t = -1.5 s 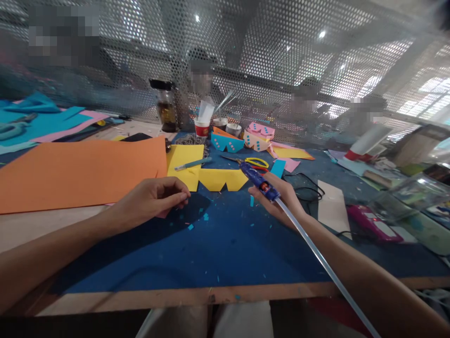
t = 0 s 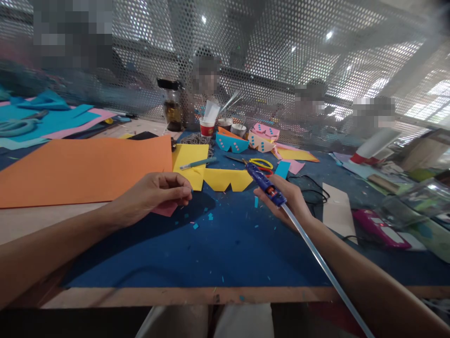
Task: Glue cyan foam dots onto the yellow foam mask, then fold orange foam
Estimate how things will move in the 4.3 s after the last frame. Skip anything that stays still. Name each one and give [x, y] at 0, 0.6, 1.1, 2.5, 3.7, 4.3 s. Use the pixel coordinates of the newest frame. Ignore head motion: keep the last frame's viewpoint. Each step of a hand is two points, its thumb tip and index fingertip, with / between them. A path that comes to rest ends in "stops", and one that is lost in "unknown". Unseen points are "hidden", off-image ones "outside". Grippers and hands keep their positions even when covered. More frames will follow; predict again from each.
blue hot glue gun: [267, 186] [265, 183] [280, 187] [280, 194] stops
small cyan foam piece: hidden hidden [195, 202] [217, 197] [215, 200] [214, 199]
left hand: [194, 190]/[188, 194] [197, 204]/[194, 207] [196, 202]/[194, 204] [215, 196]/[213, 201] [215, 201]/[211, 205] [215, 203]/[211, 208]
right hand: [257, 190]/[263, 192] [268, 193]/[265, 183] [279, 194]/[286, 186] [220, 200]/[219, 201] [219, 198]/[219, 202] [215, 200]/[216, 203]

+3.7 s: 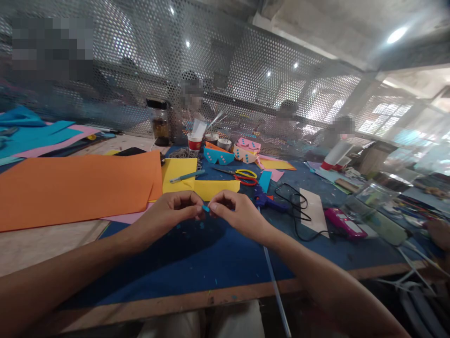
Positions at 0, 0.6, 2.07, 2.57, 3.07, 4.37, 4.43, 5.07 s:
red and yellow scissors: [239, 175] [239, 175] [239, 175] [238, 174] [258, 153] [207, 193] stops
small cyan foam piece: [206, 208] [205, 208] [203, 207] [199, 204] [193, 195] [200, 203] stops
left hand: [206, 209]/[202, 213] [206, 211]/[203, 216] [205, 206]/[200, 212] [201, 203]/[195, 207] [197, 195]/[191, 200] [200, 207]/[198, 208] [199, 207]/[198, 208] [202, 208]/[198, 213]
right hand: [210, 206]/[210, 210] [206, 208]/[207, 211] [244, 168]/[243, 171] [242, 179]/[243, 173] [261, 161]/[263, 155] [197, 213]/[205, 207] [198, 213]/[205, 208] [198, 216]/[206, 211]

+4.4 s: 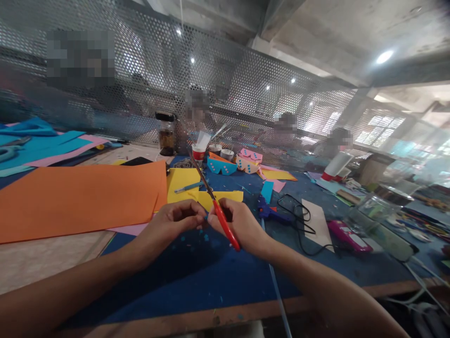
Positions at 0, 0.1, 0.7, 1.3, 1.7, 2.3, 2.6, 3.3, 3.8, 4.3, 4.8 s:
red and yellow scissors: [217, 207] [217, 207] [216, 209] [215, 207] [217, 206] [216, 212] [216, 217] stops
small cyan foam piece: [207, 215] [207, 216] [207, 216] [207, 216] [207, 216] [186, 185] stops
left hand: [207, 219]/[204, 220] [206, 219]/[205, 220] [209, 220]/[204, 226] [211, 221]/[205, 225] [211, 219]/[204, 224] [190, 191]/[185, 197] [187, 190]/[184, 194] [190, 189]/[187, 194] [189, 191]/[186, 196] stops
right hand: [204, 225]/[211, 219] [204, 226]/[211, 220] [205, 228]/[212, 223] [205, 226]/[211, 222] [206, 224]/[214, 221] [218, 226]/[227, 227] [219, 231]/[223, 230] [223, 231]/[224, 227] stops

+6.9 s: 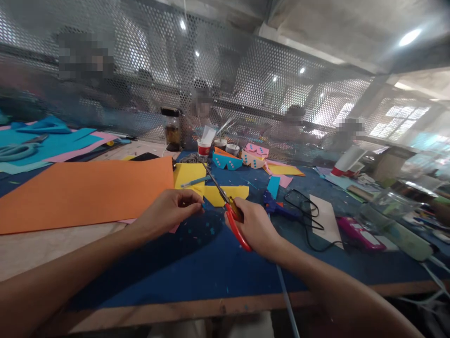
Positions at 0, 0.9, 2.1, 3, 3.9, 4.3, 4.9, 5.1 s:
red and yellow scissors: [227, 202] [225, 203] [222, 208] [224, 207] [227, 206] [223, 209] stops
small cyan foam piece: hidden hidden [211, 224] [213, 221] [206, 200] [190, 183] stops
left hand: [206, 207]/[204, 207] [195, 241]/[200, 242] [216, 217]/[212, 215] [217, 219]/[209, 225] [208, 203]/[203, 207] [196, 189]/[193, 192] stops
right hand: [229, 215]/[237, 219] [227, 217]/[235, 219] [210, 228]/[218, 223] [212, 225]/[219, 223] [217, 220]/[230, 218] [222, 219]/[230, 220] [228, 221]/[230, 220] [227, 222]/[230, 220]

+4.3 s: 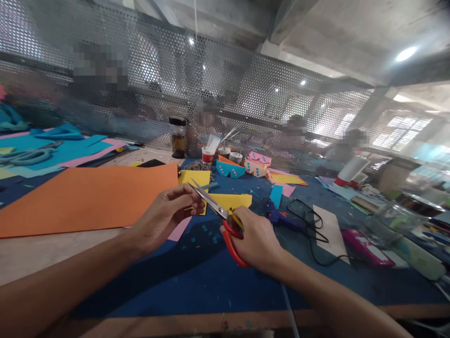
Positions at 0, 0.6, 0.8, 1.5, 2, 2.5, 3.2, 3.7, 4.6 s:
red and yellow scissors: [227, 218] [227, 219] [227, 219] [227, 219] [227, 220] [227, 220] [227, 220] [230, 216] [261, 176]
left hand: [202, 197]/[199, 200] [201, 195]/[199, 198] [201, 196]/[198, 197] [202, 195]/[198, 195] [201, 196]/[198, 197] [201, 196]/[198, 198] [201, 196]/[198, 199] [202, 195]/[197, 198] [206, 225]/[206, 227]
right hand: [226, 228]/[234, 229] [231, 230]/[234, 229] [231, 231]/[234, 229] [229, 230]/[233, 227] [231, 231]/[233, 230] [232, 232]/[234, 230] [233, 233]/[233, 231] [233, 225]/[239, 230] [257, 182]/[264, 181]

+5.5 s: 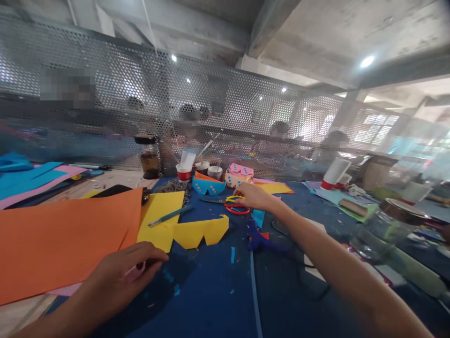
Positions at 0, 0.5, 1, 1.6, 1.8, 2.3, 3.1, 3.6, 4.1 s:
blue hot glue gun: [258, 239] [258, 239] [258, 235] [260, 235] [262, 231] [265, 218] [239, 231] [231, 243] [227, 249]
yellow foam mask: [202, 231] [202, 231] [202, 232] [204, 229] [204, 228] [203, 230] [197, 234] [192, 240] [191, 238]
left hand: [162, 262]/[168, 261] [165, 257]/[163, 260] [160, 241]/[165, 228] [168, 241]/[175, 221] [170, 241]/[176, 217] [170, 239]/[181, 218] [172, 230]/[179, 228] [168, 232]/[173, 233] [168, 232]/[171, 234]
right hand: [236, 201]/[234, 198] [269, 220]/[266, 224] [270, 235]/[266, 227] [267, 244]/[262, 227] [268, 241]/[262, 223] [264, 230]/[262, 228] [230, 246]/[230, 243] [223, 256]/[233, 258] [223, 263]/[230, 261]

